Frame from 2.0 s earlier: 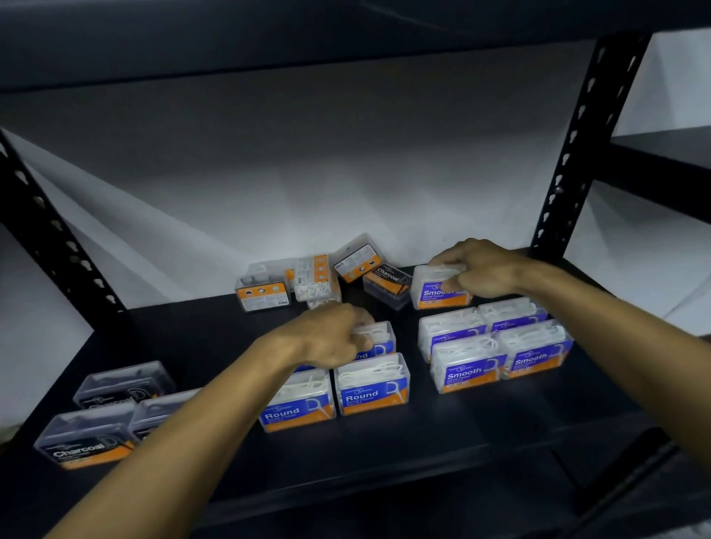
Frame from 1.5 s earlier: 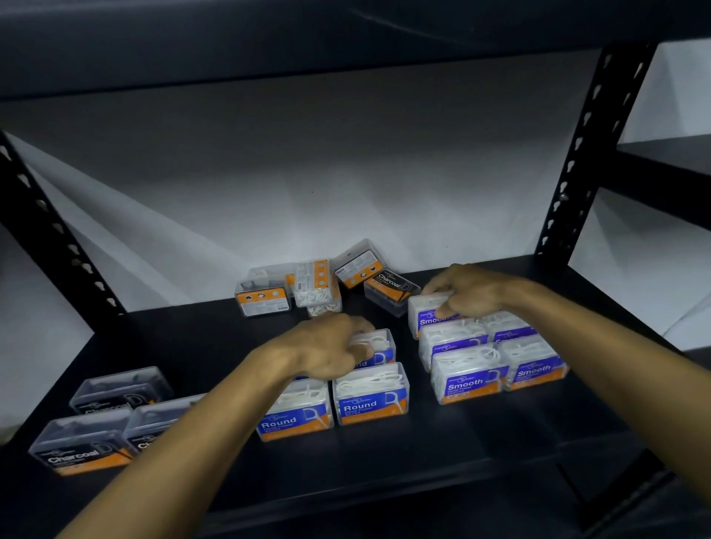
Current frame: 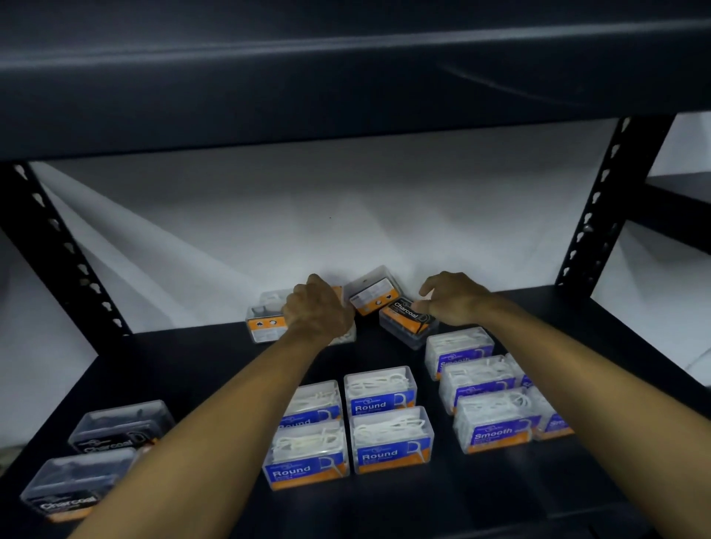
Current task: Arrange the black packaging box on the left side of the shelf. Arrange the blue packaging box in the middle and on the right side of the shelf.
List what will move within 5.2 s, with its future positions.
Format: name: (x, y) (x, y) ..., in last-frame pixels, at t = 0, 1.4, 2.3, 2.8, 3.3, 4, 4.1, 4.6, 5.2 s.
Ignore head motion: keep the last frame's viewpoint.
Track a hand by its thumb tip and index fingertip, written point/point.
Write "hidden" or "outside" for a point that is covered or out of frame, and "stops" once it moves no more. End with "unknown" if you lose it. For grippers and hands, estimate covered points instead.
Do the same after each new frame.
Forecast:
purple Smooth floss pick box: (331, 300) (260, 304) (124, 328) (127, 334) (134, 331) (382, 296) (423, 295) (533, 313) (533, 337)
black Charcoal floss pick box: (408, 321) (379, 289) (204, 404) (189, 418) (210, 414) stops
left hand: (354, 297)/(316, 289) (243, 280)/(264, 297) (108, 313)/(130, 319) (110, 319)/(131, 323) (120, 315)/(143, 320) (374, 286)/(368, 278) (419, 286)/(409, 278) (534, 305)/(521, 303) (535, 340)/(517, 338)
right hand: (410, 305)/(421, 293) (369, 321)/(386, 274) (202, 404)/(191, 375) (193, 420)/(180, 389) (201, 411)/(200, 365) (498, 352)/(496, 325) (532, 366)/(536, 335) (530, 384)/(556, 347) (528, 383)/(553, 346)

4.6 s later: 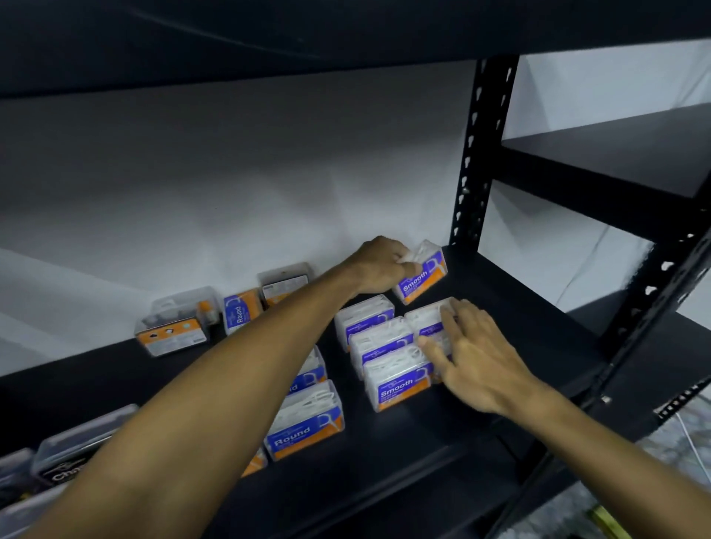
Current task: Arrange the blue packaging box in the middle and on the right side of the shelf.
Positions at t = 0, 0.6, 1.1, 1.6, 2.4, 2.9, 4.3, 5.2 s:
purple Smooth floss pick box: (420, 272) (424, 295) (424, 295) (429, 292) (437, 288) stops
blue Round floss pick box: (242, 311) (242, 311) (242, 311) (242, 311) (245, 305) (210, 291) (175, 335) (203, 370)
black Charcoal floss pick box: (286, 284) (286, 284) (286, 284) (284, 286) (282, 287) (286, 304) (267, 290) (259, 306)
left hand: (421, 265)/(412, 266) (427, 297)/(414, 298) (426, 298)/(414, 292) (327, 266)/(325, 272) (266, 311)/(234, 316) (232, 322)/(200, 301) (166, 319)/(176, 317) (212, 371)/(215, 338)
right hand: (421, 336)/(443, 300) (419, 336)/(440, 299) (419, 336)/(440, 299) (365, 288)/(373, 259) (296, 282)/(290, 265) (305, 319)/(291, 291) (260, 268)/(256, 267) (255, 289)/(250, 272)

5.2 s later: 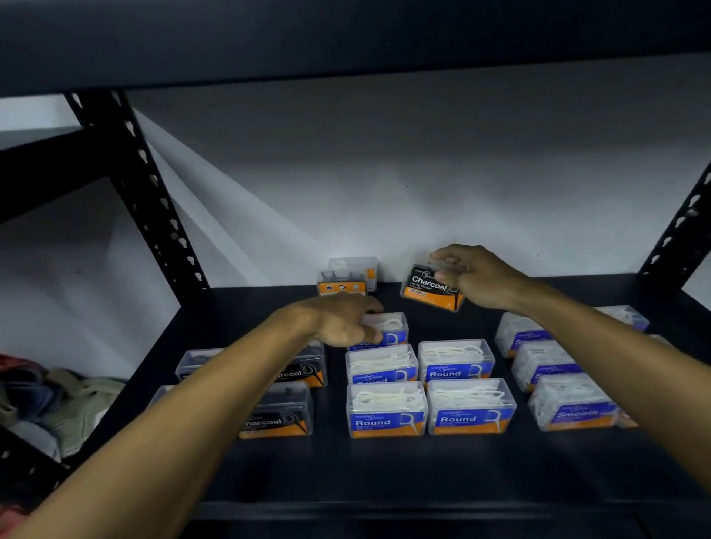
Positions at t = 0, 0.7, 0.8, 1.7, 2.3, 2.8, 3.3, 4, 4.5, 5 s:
black Charcoal floss pick box: (433, 287) (294, 271) (262, 284) (194, 340) (196, 339) (225, 333) stops
black Charcoal floss pick box: (341, 284) (341, 284) (341, 284) (341, 284) (341, 284) (341, 284) (338, 290) (321, 286) (297, 268) (287, 264)
blue Round floss pick box: (355, 269) (355, 269) (355, 269) (355, 269) (355, 269) (355, 269) (355, 269) (349, 272) (345, 274) (359, 289)
left hand: (384, 333)/(383, 305) (241, 324)/(233, 289) (221, 344)/(212, 305) (195, 394)/(194, 349) (195, 393)/(194, 348) (232, 329)/(228, 289) (303, 281)/(302, 261) (317, 269)/(316, 273) (275, 243)/(291, 256) (275, 231)/(291, 254)
right hand: (436, 270)/(429, 253) (311, 258)/(309, 237) (283, 270)/(279, 250) (220, 338)/(220, 319) (220, 336)/(220, 309) (320, 265)/(317, 254) (348, 289)/(346, 269) (343, 269)/(341, 251) (349, 280)/(344, 257) (366, 277)/(338, 252)

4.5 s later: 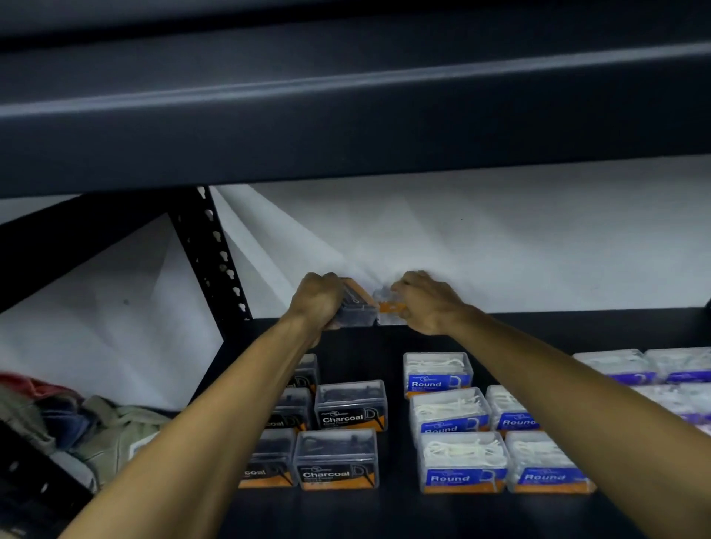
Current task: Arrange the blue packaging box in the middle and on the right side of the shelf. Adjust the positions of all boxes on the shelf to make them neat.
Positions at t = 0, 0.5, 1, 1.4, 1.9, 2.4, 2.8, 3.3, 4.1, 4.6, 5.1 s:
black Charcoal floss pick box: (354, 303) (347, 300) (337, 301) (357, 336) (357, 360) (355, 362) (356, 362) (343, 361) stops
blue Round floss pick box: (390, 306) (405, 322) (405, 332) (422, 306) (465, 315) (470, 317) (471, 320) (493, 329) (510, 367) (507, 369) (516, 364)
left hand: (330, 277)/(346, 291) (332, 265)/(347, 289) (323, 276)/(340, 287) (357, 317)/(357, 304) (365, 359)/(370, 333) (363, 364)/(366, 337) (363, 366)/(368, 336) (445, 359)/(434, 321) (495, 398)/(467, 353) (496, 398)/(466, 352) (505, 380)/(481, 342)
right hand: (400, 314)/(393, 289) (419, 312)/(389, 285) (389, 316)/(406, 320) (428, 311)/(430, 298) (474, 311)/(468, 286) (481, 313)/(473, 285) (482, 315)/(474, 288) (504, 327)/(492, 297) (522, 369)/(504, 359) (514, 373)/(497, 364) (527, 360)/(500, 321)

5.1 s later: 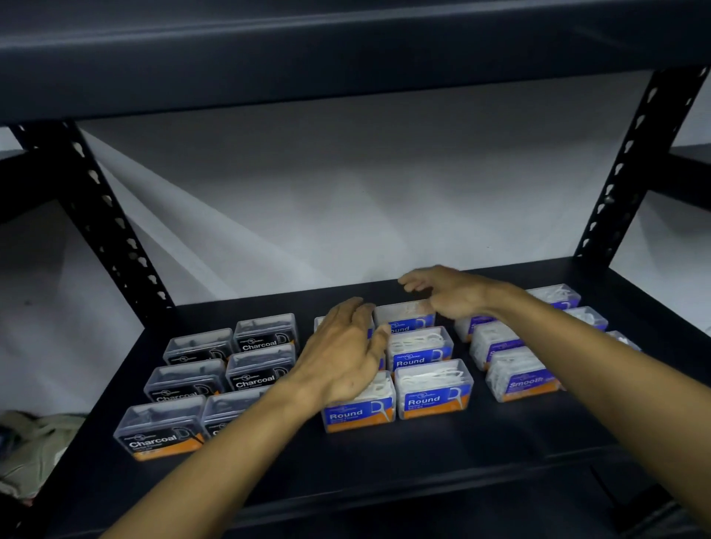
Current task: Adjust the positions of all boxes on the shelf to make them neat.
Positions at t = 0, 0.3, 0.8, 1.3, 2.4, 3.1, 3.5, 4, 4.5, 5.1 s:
purple Smooth floss pick box: (472, 326) (472, 326) (506, 306) (514, 303) (589, 289) stops
purple Smooth floss pick box: (495, 343) (495, 343) (495, 343) (495, 343) (525, 328) (538, 322) (574, 310) stops
purple Smooth floss pick box: (587, 319) (587, 319) (587, 319) (587, 319) (574, 323) (568, 319) (585, 312) stops
purple Smooth floss pick box: (523, 374) (523, 374) (523, 374) (523, 374) (523, 374) (523, 374) (523, 374) (518, 360) (507, 348) (513, 346)
purple Smooth floss pick box: (622, 341) (622, 341) (622, 341) (622, 341) (622, 341) (622, 341) (622, 341) (597, 350) (591, 340) (590, 337)
left hand: (389, 325)/(376, 298) (456, 302)/(446, 273) (495, 310)/(489, 303) (490, 309)/(489, 300) (513, 334)/(504, 308) (512, 323)/(501, 298) (561, 325)/(528, 302) (518, 418)/(512, 365) (510, 398)/(505, 351) (530, 369)/(487, 299)
right hand: (416, 310)/(397, 280) (512, 268)/(502, 252) (549, 293)/(550, 277) (543, 293)/(545, 280) (578, 328)/(564, 302) (569, 319)/(575, 277) (594, 308)/(600, 281) (576, 376)/(595, 324) (563, 365)/(600, 307) (563, 364)/(609, 300)

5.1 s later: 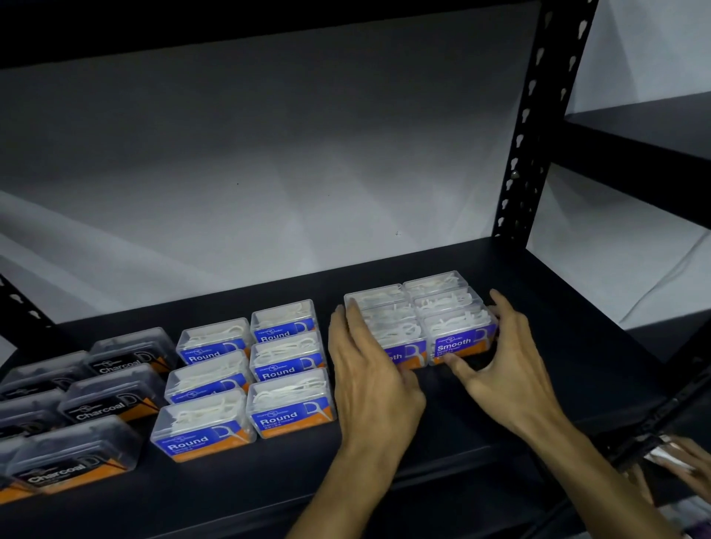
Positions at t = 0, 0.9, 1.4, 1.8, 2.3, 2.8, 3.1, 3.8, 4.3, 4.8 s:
blue Round floss pick box: (283, 321) (283, 321) (283, 321) (283, 321) (283, 321) (283, 321) (283, 321) (261, 327) (253, 329) (255, 329)
purple Smooth floss pick box: (386, 315) (383, 315) (384, 316) (388, 321) (389, 325) (390, 324) (387, 336) stops
purple Smooth floss pick box: (397, 345) (393, 344) (394, 345) (399, 351) (400, 355) (401, 355) (405, 362) stops
purple Smooth floss pick box: (460, 333) (458, 334) (460, 333) (467, 342) (470, 346) (471, 346) (463, 344) stops
left hand: (408, 371)/(354, 298) (398, 352)/(367, 302) (401, 358)/(370, 304) (408, 368)/(372, 309) (408, 374)/(377, 316) (408, 374)/(348, 310) (379, 324)/(339, 271) (210, 339)/(223, 311) (213, 340)/(230, 327) (218, 341)/(236, 319)
right hand: (445, 361)/(491, 289) (461, 352)/(462, 285) (460, 351)/(463, 286) (467, 360)/(470, 291) (470, 363)/(472, 294) (467, 361)/(477, 282) (445, 310)/(446, 246) (278, 315)/(274, 291) (283, 319)/(274, 303) (284, 320)/(274, 301)

